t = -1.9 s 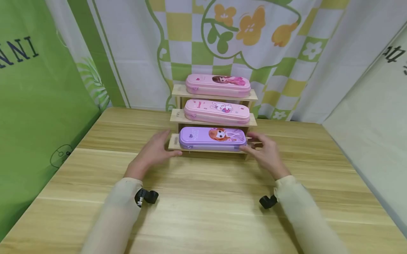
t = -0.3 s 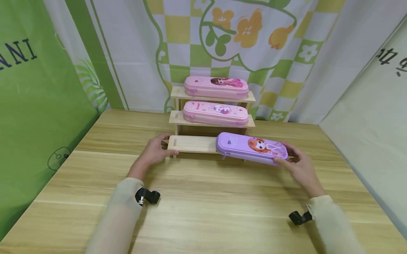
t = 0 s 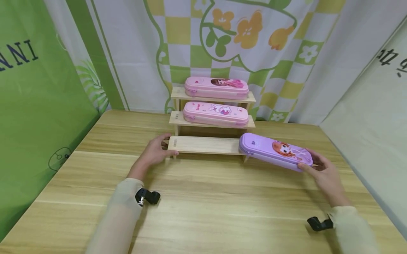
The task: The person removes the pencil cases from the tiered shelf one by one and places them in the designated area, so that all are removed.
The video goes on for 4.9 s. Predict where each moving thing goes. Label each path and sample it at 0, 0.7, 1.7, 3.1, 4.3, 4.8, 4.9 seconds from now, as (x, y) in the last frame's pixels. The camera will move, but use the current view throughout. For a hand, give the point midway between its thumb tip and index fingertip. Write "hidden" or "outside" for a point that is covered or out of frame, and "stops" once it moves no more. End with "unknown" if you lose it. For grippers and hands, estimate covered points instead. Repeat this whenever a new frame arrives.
purple pencil case with girl picture: (276, 152) (289, 150) (274, 146) (260, 144) stops
right hand: (304, 155) (315, 157) (290, 150) (268, 155) (246, 112) (242, 113) (242, 113)

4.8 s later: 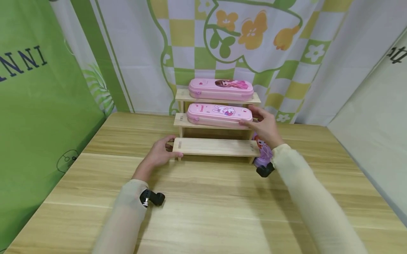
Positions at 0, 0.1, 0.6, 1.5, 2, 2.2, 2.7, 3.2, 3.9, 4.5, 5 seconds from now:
pink pencil case with bunny picture: (219, 114) (219, 114) (220, 115) (235, 118) (253, 122) (262, 124) (290, 131) (309, 138) (303, 149) (298, 150) (293, 151)
right hand: (246, 114) (246, 114) (246, 115) (261, 119) (279, 123) (288, 126) (315, 136) (334, 146) (321, 154) (309, 157) (296, 160)

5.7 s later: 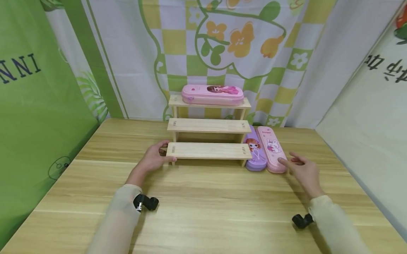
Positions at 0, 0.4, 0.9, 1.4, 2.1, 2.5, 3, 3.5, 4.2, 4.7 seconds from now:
pink pencil case with princess picture: (213, 95) (213, 95) (213, 95) (213, 94) (222, 95) (235, 97) (254, 102) (280, 109) (306, 134) (306, 148)
right hand: (285, 154) (269, 121) (243, 96) (236, 92) (245, 94) (258, 97) (278, 102) (305, 113) (330, 141) (328, 154)

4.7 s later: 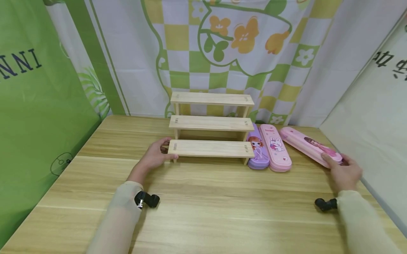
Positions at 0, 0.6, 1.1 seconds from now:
pink pencil case with princess picture: (310, 147) (303, 148) (296, 149)
right hand: (333, 153) (319, 158) (309, 162)

